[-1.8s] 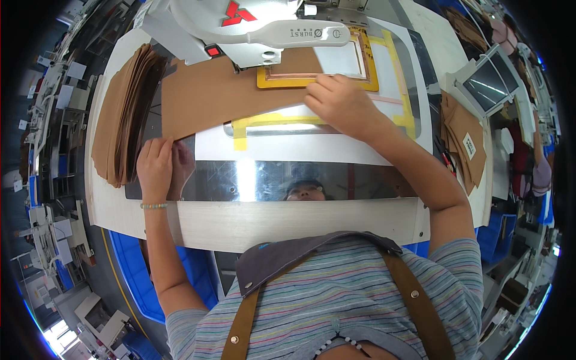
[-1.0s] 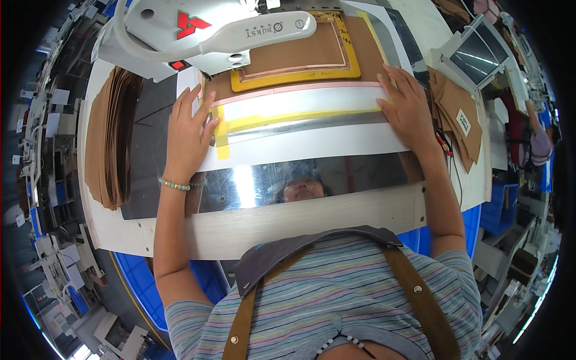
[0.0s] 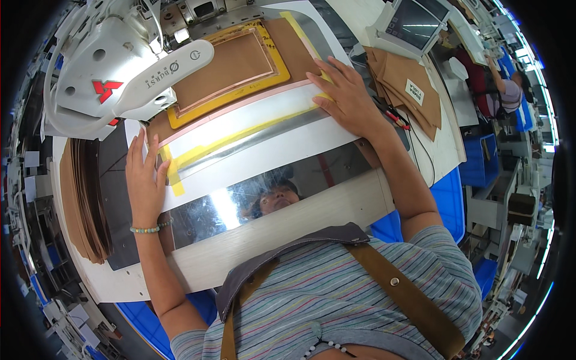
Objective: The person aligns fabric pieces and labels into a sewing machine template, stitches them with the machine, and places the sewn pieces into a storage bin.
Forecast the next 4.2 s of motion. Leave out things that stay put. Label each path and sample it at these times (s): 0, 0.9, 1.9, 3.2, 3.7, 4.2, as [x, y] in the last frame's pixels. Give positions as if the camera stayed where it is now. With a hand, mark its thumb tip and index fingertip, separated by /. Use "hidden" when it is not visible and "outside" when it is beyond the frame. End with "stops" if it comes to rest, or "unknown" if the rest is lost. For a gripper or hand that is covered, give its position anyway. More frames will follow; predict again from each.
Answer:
large brown fabric panel: [225, 74] [228, 72] [230, 82] [241, 59] [233, 55] [235, 55]
brown pocket piece with white label: [412, 90] [405, 86] [214, 79] [218, 71] [222, 62] [227, 59]
left hand: [163, 159]/[156, 135] [160, 160]/[155, 137] [157, 125]/[156, 113] [173, 97]/[173, 85] [161, 109]/[162, 89] [159, 107]/[155, 96]
right hand: [314, 100]/[311, 75] [412, 83]/[416, 82] [217, 69]/[203, 74] [208, 103]/[186, 111] [200, 100]/[185, 105] [195, 96]/[185, 100]

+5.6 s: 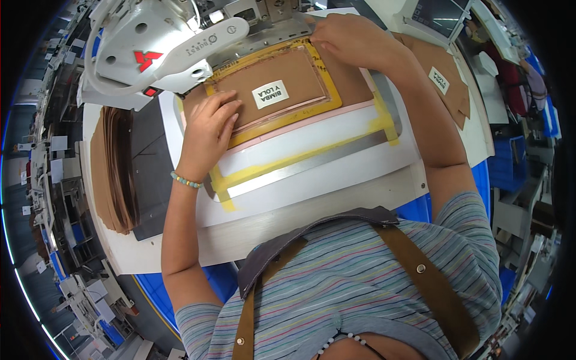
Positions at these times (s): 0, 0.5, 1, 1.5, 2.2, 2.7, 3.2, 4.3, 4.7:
large brown fabric panel: [279, 74] [281, 74] [267, 75] [260, 79] [220, 92] [188, 116] [212, 107] [188, 105] [178, 102]
brown pocket piece with white label: [270, 93] [269, 94] [265, 95] [261, 97] [220, 105] [196, 116] [198, 124] [191, 119] [186, 107]
left hand: [231, 116]/[237, 103] [239, 116]/[241, 94] [239, 114]/[238, 95] [244, 110]/[241, 91] [252, 108]/[251, 93] [230, 110]/[232, 93] [198, 130]/[199, 115] [220, 141]/[231, 123] [217, 123]/[228, 108]
right hand: [326, 43]/[320, 39] [318, 72]/[299, 63] [313, 74]/[300, 66] [310, 73]/[296, 66] [278, 85]/[269, 80] [249, 92]/[246, 89] [276, 90]/[256, 83] [254, 131]/[243, 129] [255, 120]/[237, 117]

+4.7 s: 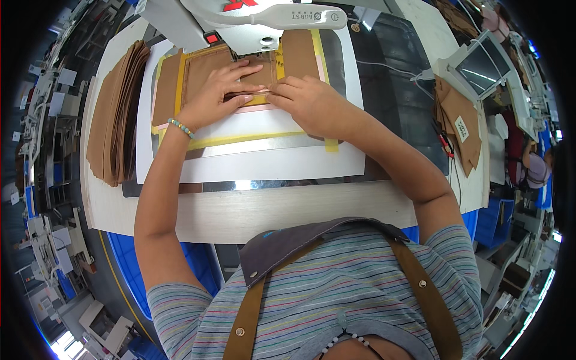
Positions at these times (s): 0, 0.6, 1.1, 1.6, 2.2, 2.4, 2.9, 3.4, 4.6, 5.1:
large brown fabric panel: [216, 65] [244, 63] [247, 65] [238, 69] [289, 63] [309, 60] [304, 60] [180, 92] [151, 259] [151, 259]
brown pocket piece with white label: [225, 72] [227, 60] [225, 60] [225, 60] [225, 60] [225, 60] [225, 60] [193, 77] [161, 271] [161, 271]
left hand: [247, 99]/[263, 89] [247, 74]/[256, 64] [191, 68]/[193, 59] [160, 92]/[154, 77] [204, 68]/[206, 63] [221, 57]/[218, 48] [235, 56]/[230, 54] [114, 112]/[115, 95] [145, 287]/[143, 288] [251, 110]/[257, 90]
right hand: [288, 109]/[272, 99] [322, 84]/[307, 75] [314, 81]/[302, 76] [312, 81]/[302, 73] [301, 98]/[300, 91] [304, 99]/[305, 94] [310, 94]/[311, 92] [314, 90]/[322, 94] [313, 86]/[314, 83] [311, 89]/[314, 90]

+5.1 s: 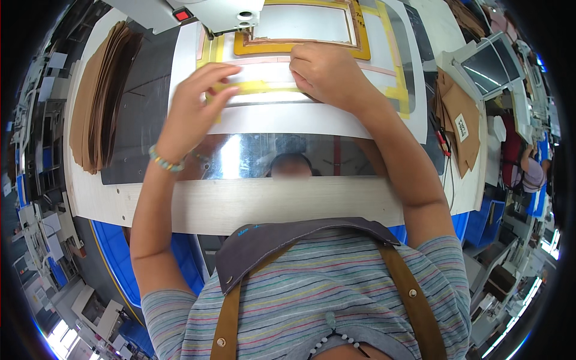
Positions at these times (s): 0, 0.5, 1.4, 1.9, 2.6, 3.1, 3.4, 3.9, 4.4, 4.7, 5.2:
large brown fabric panel: hidden hidden hidden hidden hidden hidden hidden [90, 104] [87, 96] [84, 99] [158, 85]
thin white tape strip: hidden [276, 65] [259, 36] [309, 34] [332, 35] hidden hidden hidden hidden hidden hidden
left hand: [232, 91]/[240, 70] [265, 74]/[262, 70] [243, 83]/[235, 54] [240, 77]/[235, 51] [240, 77]/[234, 50] [243, 75]/[236, 51] [247, 76]/[239, 53] [124, 60]/[120, 55] [93, 89]/[95, 87] [90, 91]/[90, 89] [167, 125]/[167, 119]
right hand: [301, 70]/[304, 72] [291, 71]/[291, 64] [268, 41]/[266, 37] [330, 28]/[329, 25] [348, 47]/[342, 48] [331, 20]/[309, 17] [293, 42]/[253, 39] [353, 29]/[339, 15] [344, 33]/[331, 24] [344, 34]/[330, 26] [240, 93]/[231, 85]

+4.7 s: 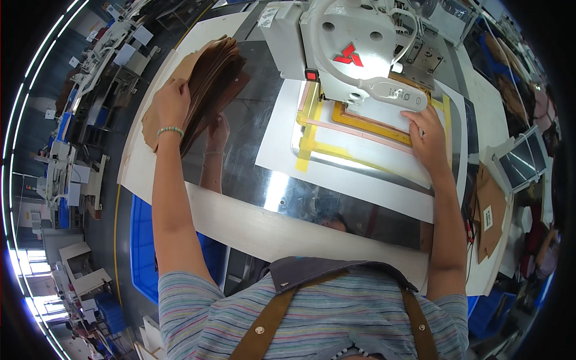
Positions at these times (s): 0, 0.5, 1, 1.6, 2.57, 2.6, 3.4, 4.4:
large brown fabric panel: [176, 90] [257, 116] [269, 117] [384, 110] [381, 112] stops
left hand: [184, 86]/[184, 84] [251, 152]/[253, 147] [201, 163]/[203, 155] [300, 124]/[314, 116] [304, 136]/[307, 111] [305, 137]/[308, 111] [302, 137]/[306, 113] [290, 128]/[298, 106]
right hand: [414, 123]/[405, 113] [324, 151]/[319, 142] [335, 144]/[336, 144] [440, 168]/[438, 158] [435, 177]/[441, 156] [434, 178]/[441, 157] [433, 178]/[439, 158] [488, 207]/[491, 210]

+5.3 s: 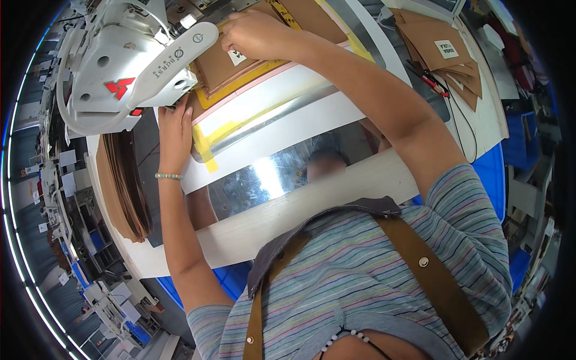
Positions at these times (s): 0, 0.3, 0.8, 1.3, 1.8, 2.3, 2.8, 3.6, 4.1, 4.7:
large brown fabric panel: [252, 59] [251, 63] [249, 62] [261, 27] [263, 31] [263, 29] [257, 29] [263, 31] [273, 43] [270, 69]
brown pocket piece with white label: [236, 56] [235, 58] [233, 56] [234, 53] [244, 45] [245, 42] [242, 40] [243, 66] [255, 80] [264, 89]
left hand: [190, 112]/[187, 93] [192, 88]/[194, 76] [199, 79]/[200, 64] [204, 74]/[202, 58] [201, 80]/[199, 67] [197, 86]/[190, 72] [191, 83]/[187, 71] [184, 92]/[181, 82] [179, 102]/[178, 95] [208, 122]/[210, 112]
right hand: [238, 43]/[231, 49] [234, 53]/[231, 54] [235, 51]/[230, 53] [225, 69]/[215, 70] [234, 79]/[215, 85] [235, 76]/[216, 87] [229, 75]/[212, 84] [224, 67]/[211, 71] [232, 80]/[215, 88] [301, 28]/[283, 31]

